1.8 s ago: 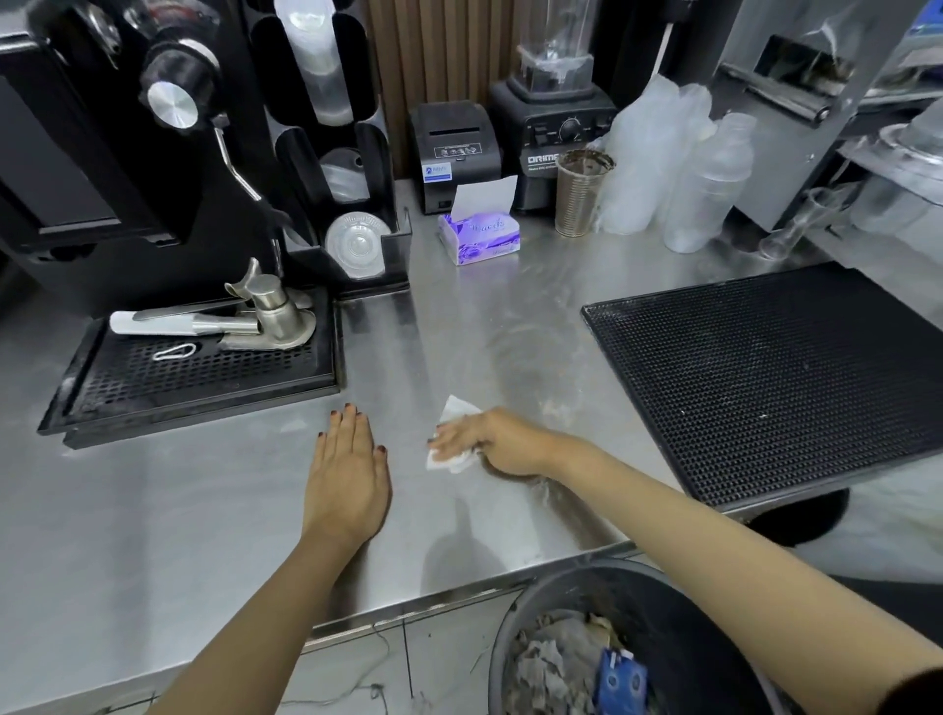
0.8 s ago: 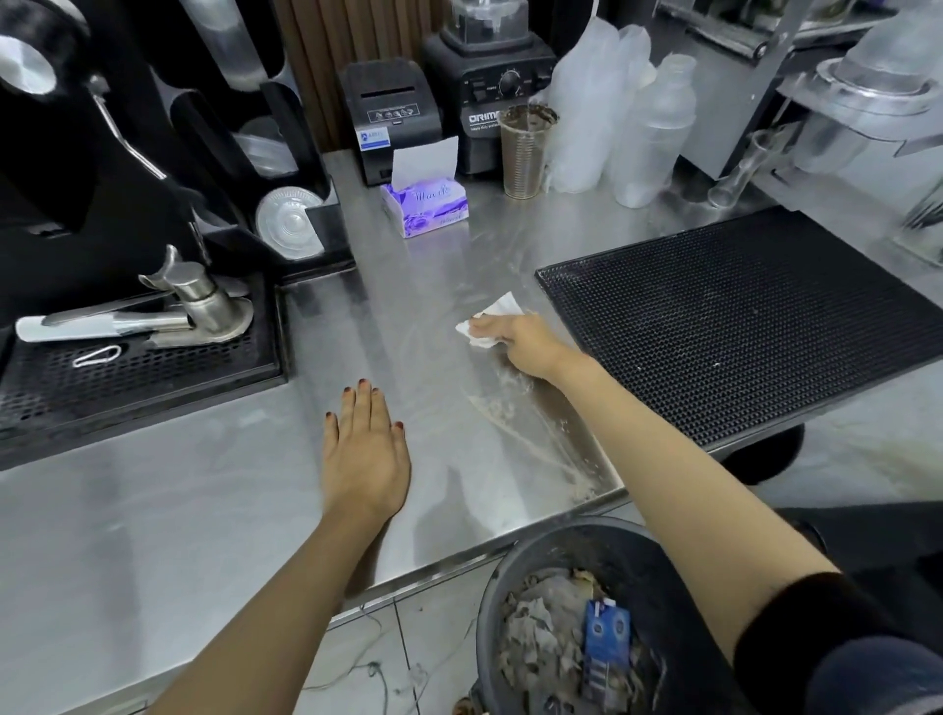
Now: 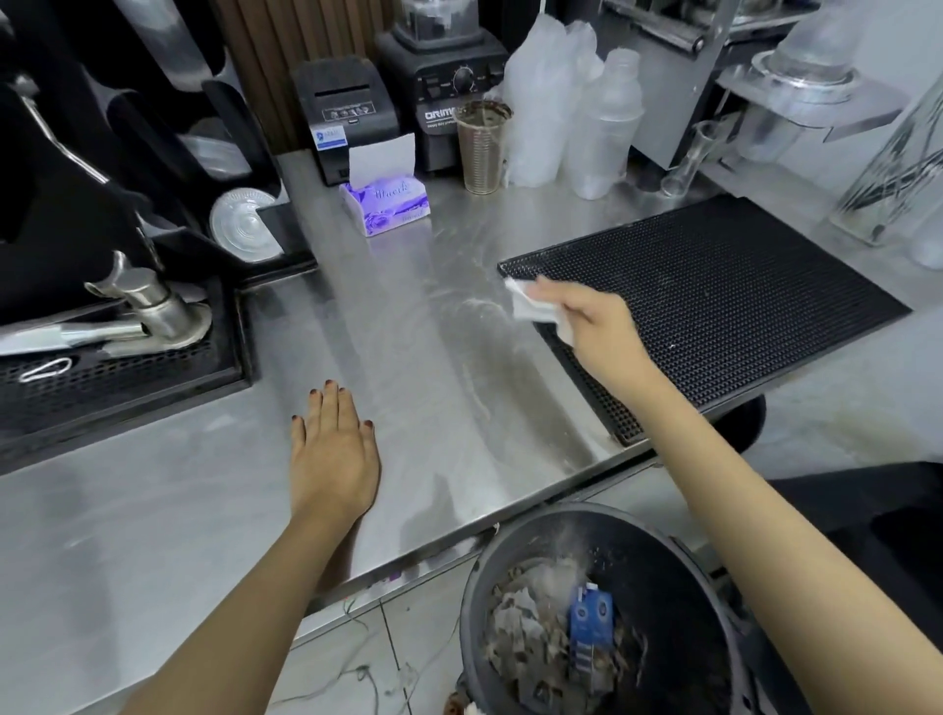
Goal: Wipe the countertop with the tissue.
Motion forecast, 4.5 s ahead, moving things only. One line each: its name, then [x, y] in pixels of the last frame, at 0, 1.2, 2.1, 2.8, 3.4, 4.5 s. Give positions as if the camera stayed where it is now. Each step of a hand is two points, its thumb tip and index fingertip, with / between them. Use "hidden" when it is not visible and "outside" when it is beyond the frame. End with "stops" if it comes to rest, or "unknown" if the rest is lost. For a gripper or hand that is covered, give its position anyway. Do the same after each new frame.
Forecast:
white tissue: [536, 307] [523, 290] [595, 433] [675, 481] [783, 483] [642, 403]
left hand: [360, 417]/[337, 381] [361, 415]/[338, 381] [357, 415]/[336, 381] [554, 454]/[548, 396] [739, 447]/[714, 446] [621, 368]/[633, 350]
right hand: [555, 320]/[527, 299] [546, 309]/[513, 294] [620, 450]/[573, 427] [705, 499]/[685, 489] [784, 501]/[829, 456] [683, 377]/[690, 351]

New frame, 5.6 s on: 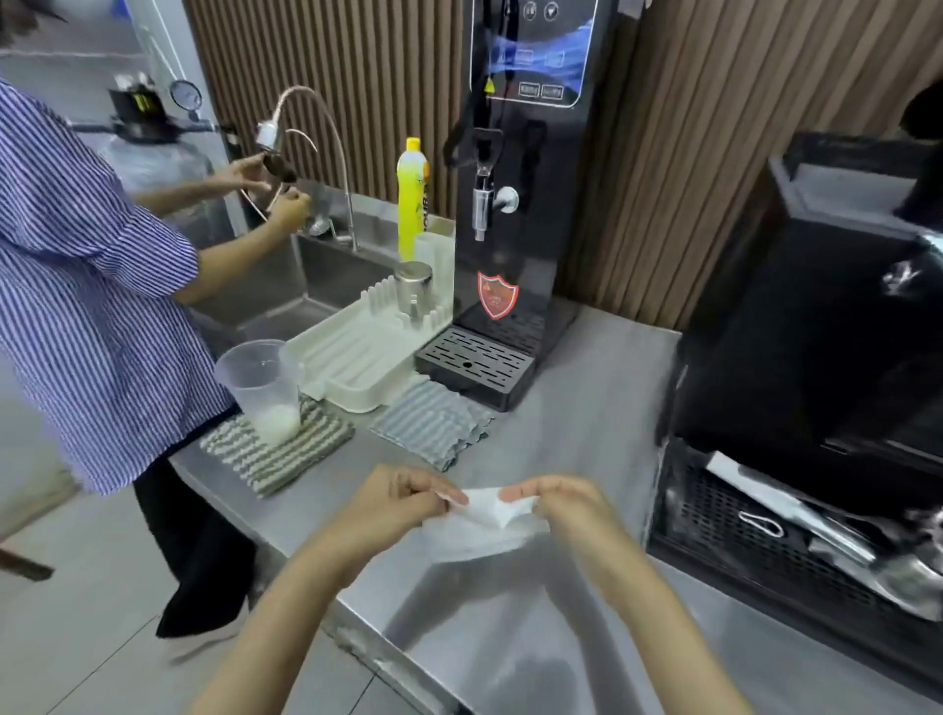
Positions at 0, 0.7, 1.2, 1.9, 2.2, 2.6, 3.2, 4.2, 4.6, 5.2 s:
white tissue: [480, 523] [424, 419] [423, 418] [423, 417] [419, 418] [489, 431] [627, 520] [560, 546] [569, 550] [574, 530]
left hand: [458, 503]/[469, 513] [403, 414]/[410, 411] [385, 430]/[400, 436] [395, 422]/[410, 418] [405, 409]/[409, 408] [464, 419]/[467, 411] [539, 483]/[548, 475] [537, 483]/[536, 459] [538, 482]/[538, 457] [529, 479]/[533, 449]
right hand: [517, 508]/[499, 512] [451, 407]/[444, 408] [432, 452]/[423, 461] [441, 431]/[439, 408] [438, 415]/[437, 412] [494, 433]/[496, 431] [651, 533]/[629, 523] [540, 569]/[559, 552] [548, 595]/[565, 570] [576, 568]/[570, 557]

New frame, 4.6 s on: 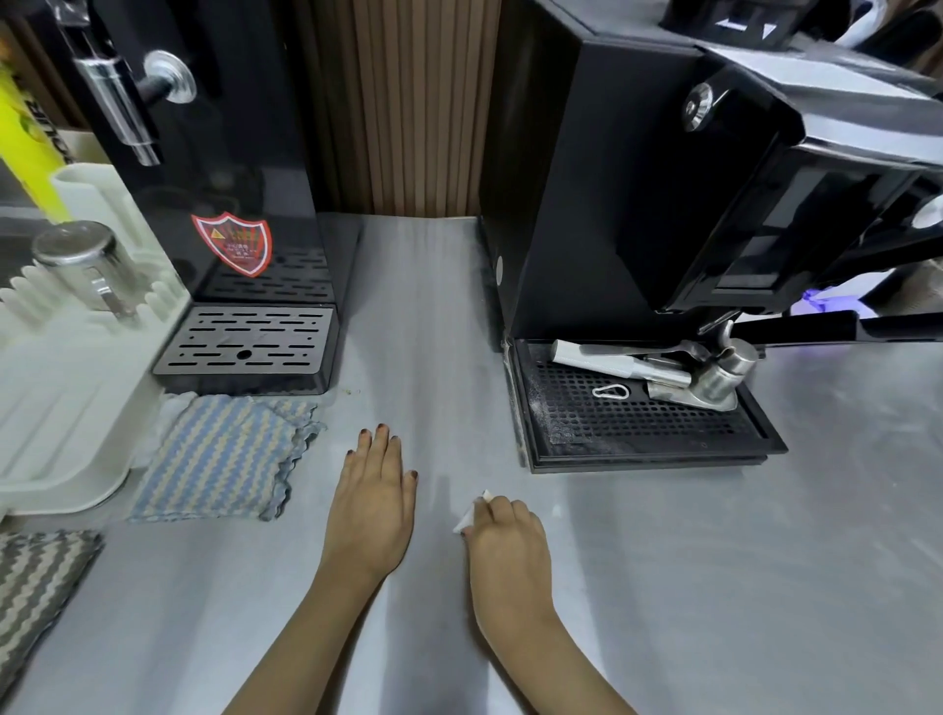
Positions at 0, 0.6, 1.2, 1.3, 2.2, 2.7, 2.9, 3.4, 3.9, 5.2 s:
white tissue: [469, 516] [466, 492] [515, 493] [490, 573] [630, 549] [656, 621] [737, 660] [870, 661] [850, 675] outside
left hand: [409, 468]/[393, 432] [395, 466]/[384, 426] [386, 485]/[379, 443] [385, 518]/[372, 481] [396, 651]/[353, 596] [399, 649]/[354, 603] [534, 605]/[510, 547] [612, 604]/[585, 538] [610, 599]/[584, 536] [737, 552]/[683, 498]
right hand: [467, 574]/[474, 540] [482, 529]/[474, 525] [536, 558]/[527, 546] [523, 621]/[508, 621] [649, 622]/[641, 619] outside outside outside outside [935, 530]/outside

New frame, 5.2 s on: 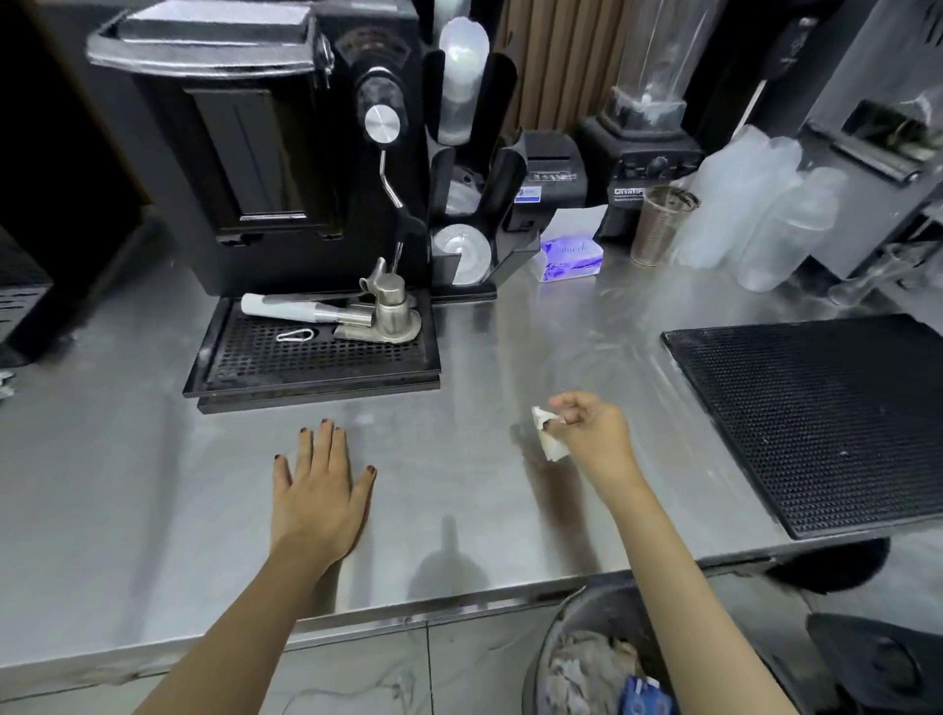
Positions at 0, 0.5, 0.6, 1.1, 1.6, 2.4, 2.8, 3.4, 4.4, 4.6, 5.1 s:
white tissue: [550, 433] [543, 457] [541, 458] [518, 443] [506, 461] [531, 441] [524, 452] [603, 429] [652, 403] [610, 477] [637, 457]
left hand: [365, 461]/[332, 421] [363, 460]/[334, 422] [363, 460]/[334, 422] [362, 460]/[334, 421] [360, 459]/[333, 420] [359, 458]/[333, 420] [358, 460]/[332, 420] [359, 462]/[336, 424] [540, 413]/[522, 376] stops
right hand: [549, 424]/[544, 410] [564, 449]/[549, 449] [552, 441]/[549, 458] [524, 435]/[539, 459] [509, 455]/[515, 467] [545, 481]/[542, 483] [549, 499]/[535, 492] [617, 456]/[608, 454] [664, 434]/[655, 428] [622, 522]/[621, 511] [657, 470]/[649, 486]

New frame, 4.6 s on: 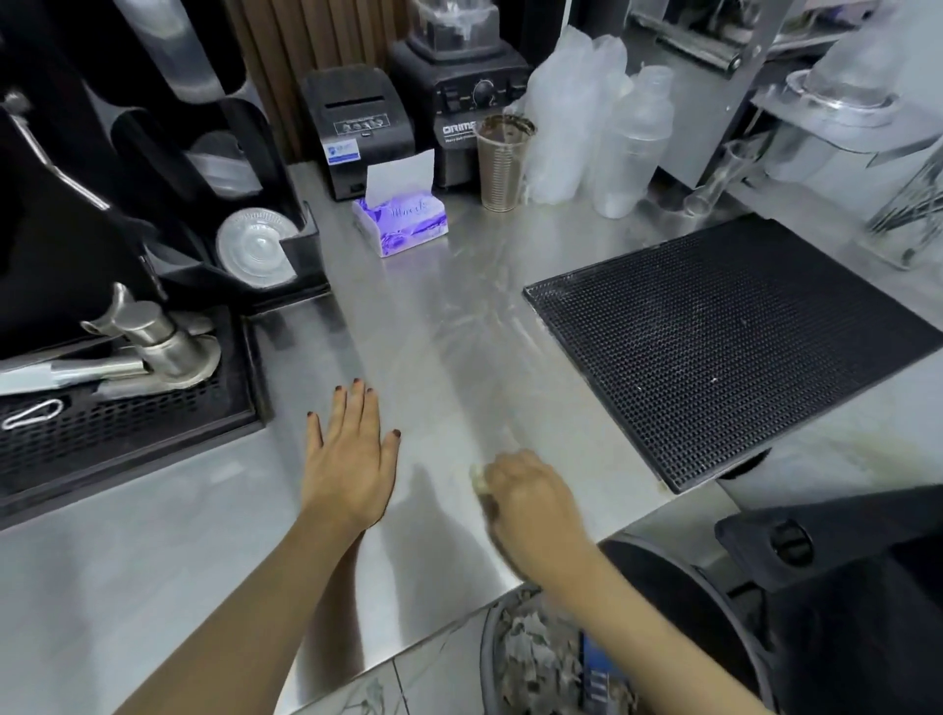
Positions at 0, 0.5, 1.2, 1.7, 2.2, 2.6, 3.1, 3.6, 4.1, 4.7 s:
white tissue: [480, 479] [504, 449] [496, 305] [488, 378] [515, 392] [566, 404] [575, 486] [529, 542] [625, 453] [639, 455]
right hand: [503, 524]/[495, 519] [526, 458]/[522, 479] [521, 321]/[512, 323] [517, 391]/[506, 412] [539, 396]/[528, 411] [597, 434]/[581, 431] [588, 537]/[574, 530] [543, 585]/[531, 592] [646, 477]/[634, 479] [659, 510]/[644, 498]

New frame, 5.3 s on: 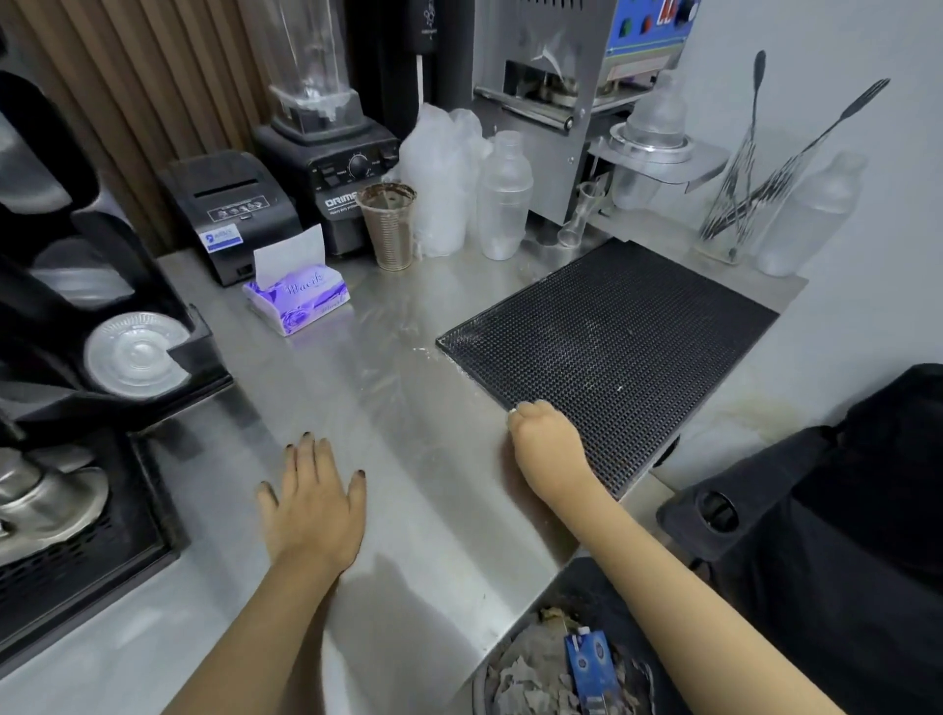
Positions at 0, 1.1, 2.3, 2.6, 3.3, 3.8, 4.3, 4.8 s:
white tissue: [513, 414] [429, 345] [412, 376] [398, 314] [361, 351] [356, 410] [389, 414] [410, 501]
left hand: [351, 464]/[320, 439] [341, 456]/[308, 418] [340, 454]/[310, 416] [341, 455]/[310, 418] [341, 454]/[309, 418] [340, 457]/[309, 420] [342, 459]/[327, 466] [312, 502]/[322, 482]
right hand: [531, 474]/[525, 461] [463, 366]/[453, 368] [436, 380]/[425, 390] [415, 316]/[409, 324] [377, 349]/[373, 357] [375, 412]/[374, 429] [402, 412]/[399, 424] [418, 513]/[428, 542]

